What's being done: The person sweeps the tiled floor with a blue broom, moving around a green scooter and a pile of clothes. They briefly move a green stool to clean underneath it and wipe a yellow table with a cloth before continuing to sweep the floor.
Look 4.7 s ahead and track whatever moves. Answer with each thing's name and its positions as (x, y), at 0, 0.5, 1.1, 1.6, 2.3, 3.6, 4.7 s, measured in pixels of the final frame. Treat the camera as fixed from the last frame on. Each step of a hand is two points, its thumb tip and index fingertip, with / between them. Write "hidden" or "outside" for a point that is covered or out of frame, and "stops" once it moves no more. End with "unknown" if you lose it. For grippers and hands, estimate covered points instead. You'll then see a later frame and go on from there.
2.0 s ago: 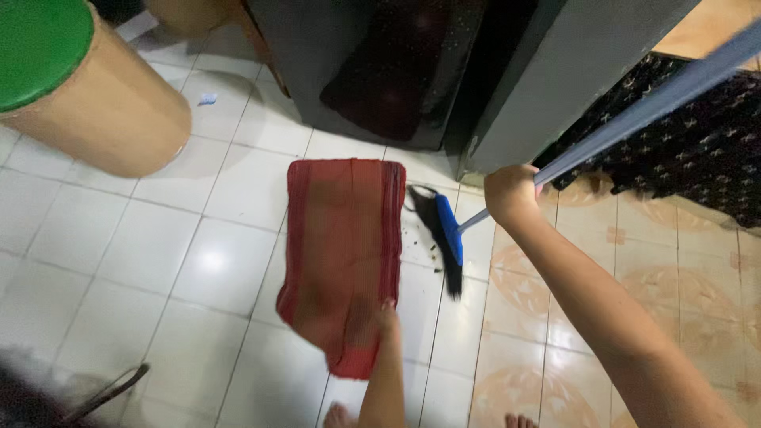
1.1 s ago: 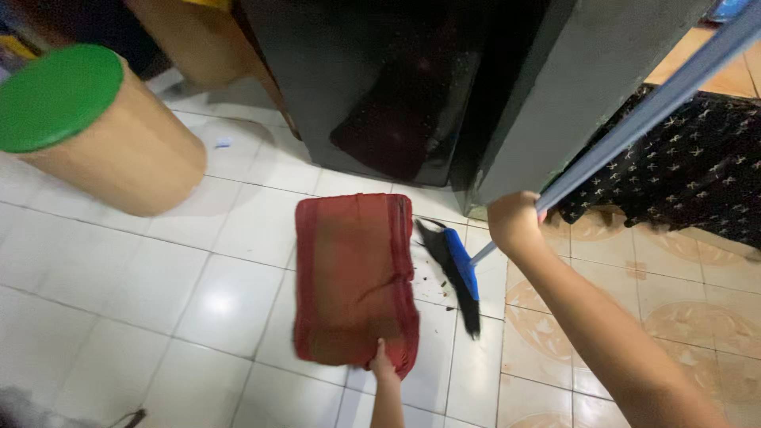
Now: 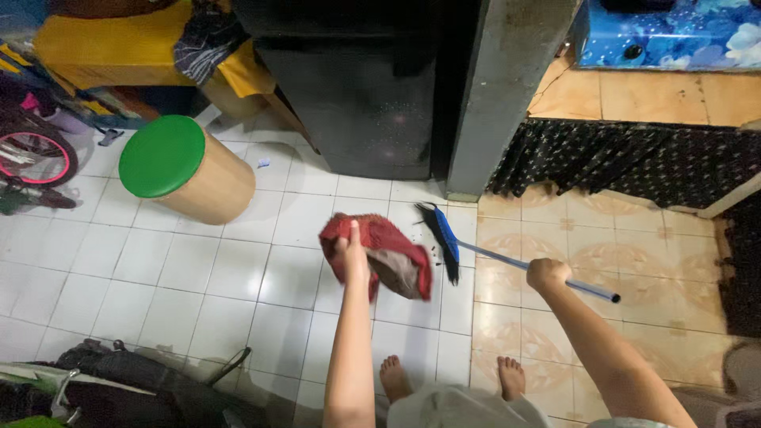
red floor mat: (378, 252) (381, 257) (383, 303) (417, 338) (257, 413) outside outside
blue broom: (505, 259) (537, 258) (480, 264) (453, 312) (360, 338) outside (505, 310)
left hand: (355, 228)/(359, 234) (374, 249)/(366, 240) (389, 307)/(377, 297) (402, 355)/(412, 339) outside outside (284, 397)/(276, 393)
right hand: (535, 275)/(539, 274) (573, 273)/(573, 270) (487, 267)/(480, 229) (440, 325)/(422, 286) (355, 326)/(356, 318) outside (540, 333)/(546, 330)

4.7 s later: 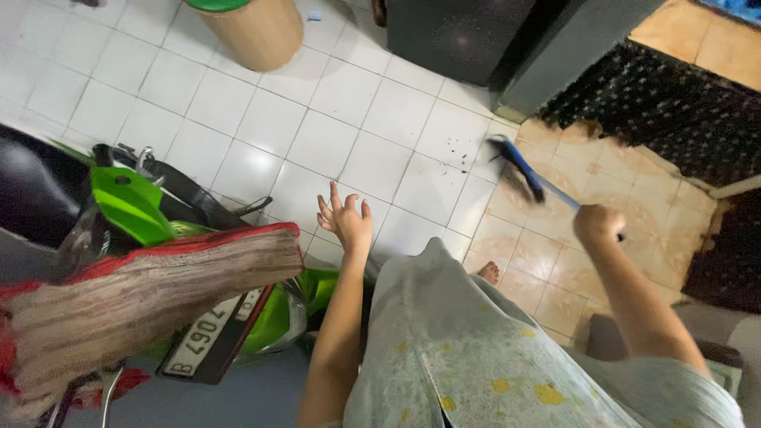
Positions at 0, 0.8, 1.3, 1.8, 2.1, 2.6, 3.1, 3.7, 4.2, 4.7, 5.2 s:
blue broom: (559, 194) (498, 191) (571, 201) (489, 157) (616, 160) (594, 160) (516, 98) (574, 19) outside outside (542, 28)
left hand: (365, 205)/(359, 200) (378, 210)/(373, 204) (406, 195)/(403, 190) (423, 158)/(420, 154) (451, 134)/(448, 130) (461, 115)/(459, 113) (451, 67)/(448, 65) (439, 19)/(436, 19) outside outside outside
right hand: (585, 215)/(588, 216) (563, 219)/(567, 222) (588, 221)/(591, 223) (529, 175)/(528, 176) (690, 175)/(691, 181) (602, 182)/(604, 184) (566, 113)/(563, 119) (603, 20)/(610, 25) outside outside (532, 60)/(543, 50)

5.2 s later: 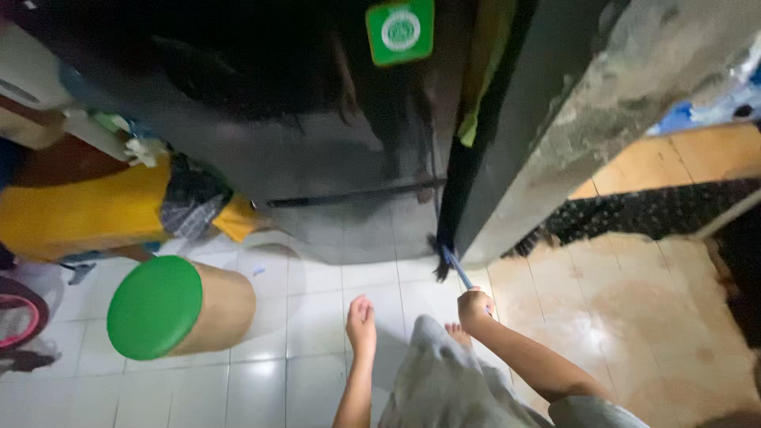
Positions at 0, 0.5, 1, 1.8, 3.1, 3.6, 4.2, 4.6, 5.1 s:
blue broom: (463, 276) (468, 306) (468, 220) (475, 285) (461, 313) (381, 335) (334, 348) (311, 298) (293, 351)
left hand: (370, 304)/(364, 296) (359, 323)/(354, 316) (355, 320)/(353, 315) (368, 307)/(368, 304) (320, 365)/(322, 363) (302, 371)/(304, 368) (260, 406)/(263, 401) (266, 409)/(268, 404) outside
right hand: (473, 310)/(476, 294) (503, 316)/(506, 320) (474, 243)/(483, 225) (502, 314)/(501, 314) (500, 334)/(501, 335) (426, 323)/(436, 324) (376, 338)/(384, 337) (344, 263)/(349, 259) (311, 301)/(312, 298)

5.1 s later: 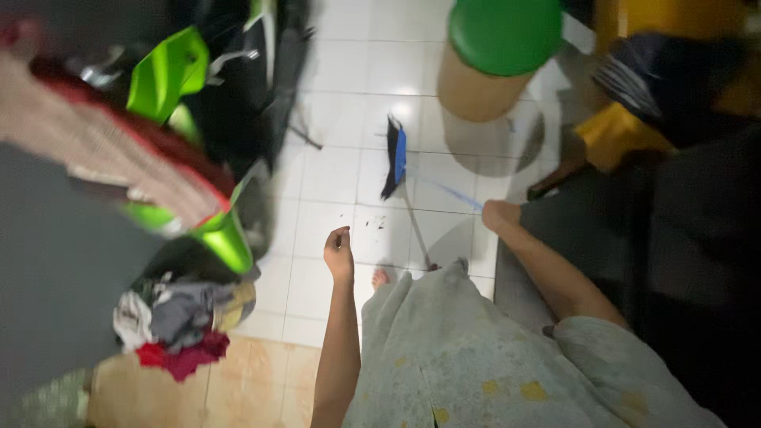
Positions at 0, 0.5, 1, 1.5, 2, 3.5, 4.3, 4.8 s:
blue broom: (442, 188) (373, 270) (395, 253) (401, 165) (378, 297) (279, 290) (226, 308) (188, 308)
left hand: (345, 231)/(347, 229) (307, 300)/(310, 297) (303, 332)/(306, 327) (323, 312)/(326, 308) (330, 338)/(331, 333) (232, 408)/(235, 403) (194, 372)/(196, 368) (182, 344)/(187, 342)
right hand: (491, 213)/(492, 213) (429, 243)/(430, 244) (429, 227)/(433, 225) (450, 153)/(452, 151) (403, 256)/(406, 256) (308, 255)/(313, 248) (235, 268)/(237, 269) (173, 295)/(183, 292)

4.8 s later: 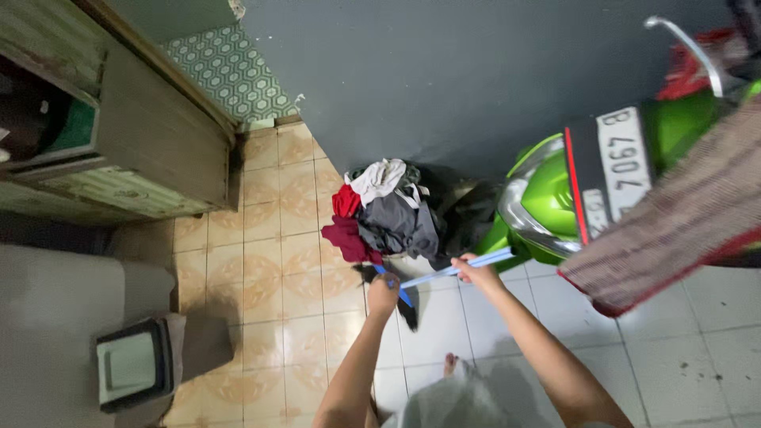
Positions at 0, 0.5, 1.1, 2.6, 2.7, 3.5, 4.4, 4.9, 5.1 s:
blue broom: (438, 275) (449, 256) (451, 261) (433, 278) (442, 283) (358, 242) (370, 240) (430, 239) (441, 244)
basket piled with clothes: (386, 216) (385, 216) (381, 222) (319, 255) (318, 255) (323, 255) (343, 255) (400, 231) (409, 228)
white and dark green garment: (379, 180) (379, 180) (377, 184) (283, 221) stops
left hand: (395, 278)/(396, 278) (411, 262)/(404, 249) (386, 261)/(382, 262) (336, 290)/(327, 285) (327, 288)/(318, 288) (302, 287)/(293, 287) (317, 285)/(312, 281) (361, 252)/(349, 251) (371, 254)/(356, 253)
right hand: (451, 257)/(453, 262) (450, 251)/(450, 251) (444, 261)/(445, 260) (430, 271)/(429, 281) (435, 274)/(435, 285) (356, 255)/(364, 245) (367, 252)/(379, 235) (417, 243)/(436, 235) (424, 244)/(437, 239)

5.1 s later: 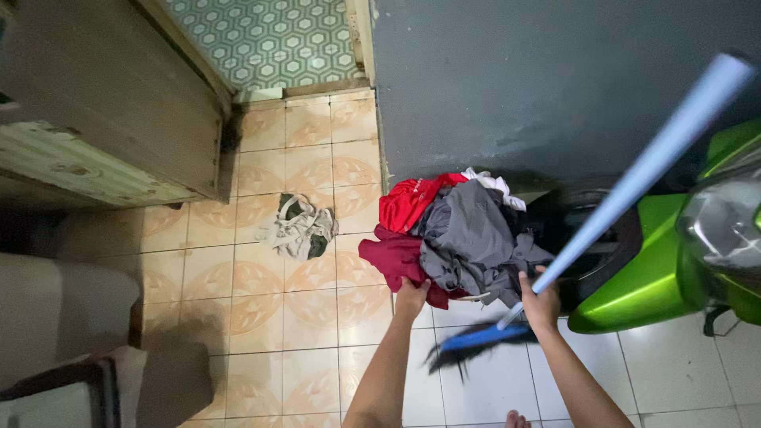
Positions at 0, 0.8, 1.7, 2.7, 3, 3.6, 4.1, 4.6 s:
blue broom: (549, 276) (324, 274) (173, 210) (181, 220) (187, 236) (82, 170) (155, 167) (328, 311)
white and dark green garment: (298, 227) (298, 227) (282, 220) (301, 234) (294, 232) (384, 205) (455, 220) (423, 220)
left hand: (427, 279)/(401, 276) (322, 289)/(319, 281) (179, 207)/(178, 206) (194, 220)/(191, 224) (200, 237)/(200, 238) (132, 176)/(130, 172) (192, 182)/(188, 176) (309, 331)/(319, 288)
right hand: (521, 273)/(538, 267) (307, 302)/(314, 286) (296, 235)/(300, 218) (314, 250)/(314, 239) (304, 229)/(308, 221) (438, 203)/(441, 203) (493, 213)/(504, 194) (310, 311)/(241, 357)

